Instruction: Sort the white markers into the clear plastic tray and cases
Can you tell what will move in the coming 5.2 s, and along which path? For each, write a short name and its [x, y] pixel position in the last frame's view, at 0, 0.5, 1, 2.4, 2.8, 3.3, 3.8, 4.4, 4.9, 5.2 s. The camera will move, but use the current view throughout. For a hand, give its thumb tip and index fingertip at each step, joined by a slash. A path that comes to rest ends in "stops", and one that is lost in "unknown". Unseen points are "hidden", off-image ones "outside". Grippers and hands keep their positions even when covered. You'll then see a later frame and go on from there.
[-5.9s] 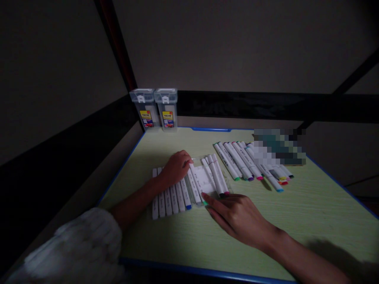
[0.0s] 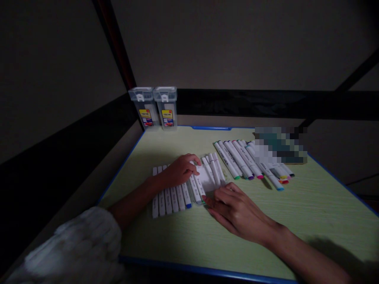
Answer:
white marker with pink end: [220, 173] [220, 173] [219, 173] [214, 174] [211, 175] [209, 178] [205, 181] stops
left hand: [193, 171]/[198, 179] [193, 171]/[198, 179] [192, 171]/[199, 178] [190, 169]/[203, 161] [190, 166]/[201, 158] [191, 161]/[198, 161] stops
right hand: [210, 208]/[205, 204] [222, 194]/[224, 201] [224, 182]/[231, 187] [221, 188]/[224, 194] [218, 190]/[222, 196] [212, 198]/[220, 198] [212, 206]/[217, 203] [212, 202]/[216, 202] [212, 207]/[207, 195] [214, 205]/[207, 195]

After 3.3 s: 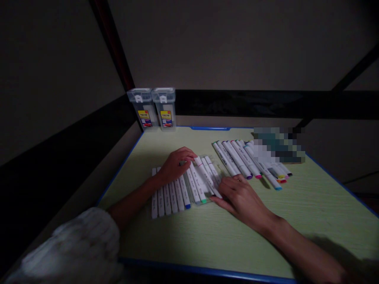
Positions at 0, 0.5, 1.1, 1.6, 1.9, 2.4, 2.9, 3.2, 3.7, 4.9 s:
right hand: [211, 198]/[219, 198] [210, 206]/[216, 203] [210, 202]/[215, 202] [211, 207]/[205, 195] [213, 205]/[206, 195] [213, 203]/[205, 196] [213, 204]/[205, 196] [213, 203]/[205, 196] [213, 204]/[209, 186] [213, 204]/[210, 192]

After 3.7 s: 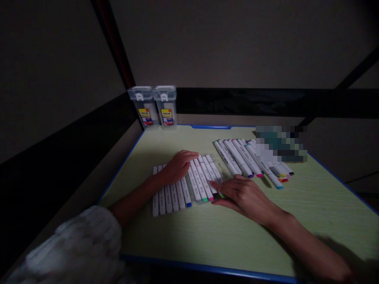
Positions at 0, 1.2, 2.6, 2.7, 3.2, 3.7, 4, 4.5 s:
left hand: [188, 163]/[200, 158] [190, 164]/[202, 163] stops
right hand: [215, 202]/[210, 185] [214, 203]/[211, 191] [216, 202]/[217, 193] [215, 202]/[217, 193] [215, 201]/[213, 192] [215, 201]/[212, 192] [216, 200]/[214, 186] [216, 202]/[212, 189]

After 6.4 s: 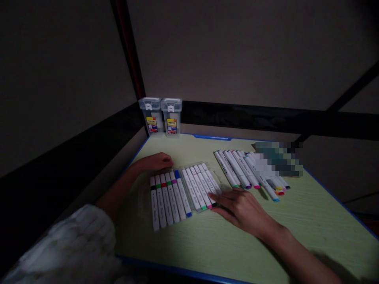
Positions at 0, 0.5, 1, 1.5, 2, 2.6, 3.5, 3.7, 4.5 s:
clear plastic hinged marker case: [186, 192] [186, 192] [189, 186] [190, 179] [190, 178] [189, 179] [198, 177] [201, 174] [204, 178]
left hand: [175, 166]/[169, 170] [176, 166]/[172, 170] [173, 158]/[175, 159] [169, 148]/[173, 148] [165, 144]/[173, 146] [172, 146]/[177, 147] [186, 155]/[190, 151] [191, 163]/[193, 152] [193, 169]/[194, 156]
right hand: [214, 209]/[209, 198] [214, 209]/[209, 198] [213, 205]/[210, 194] [214, 201]/[208, 189] [215, 200]/[208, 191] [213, 203]/[205, 193] [236, 206]/[205, 182] [230, 192]/[205, 182] [225, 184]/[217, 174]

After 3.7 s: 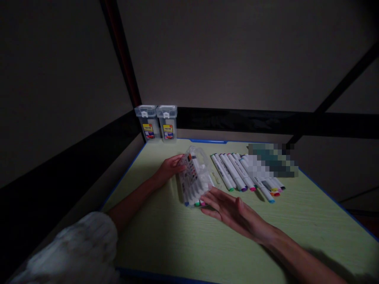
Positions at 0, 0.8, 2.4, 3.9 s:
clear plastic hinged marker case: [196, 178] [200, 182] [197, 184] [201, 185]
left hand: [187, 168]/[189, 157] [190, 174]/[191, 160] [188, 173]/[189, 160] [189, 181]/[190, 160]
right hand: [225, 195]/[201, 186] [221, 187]/[213, 178] unknown

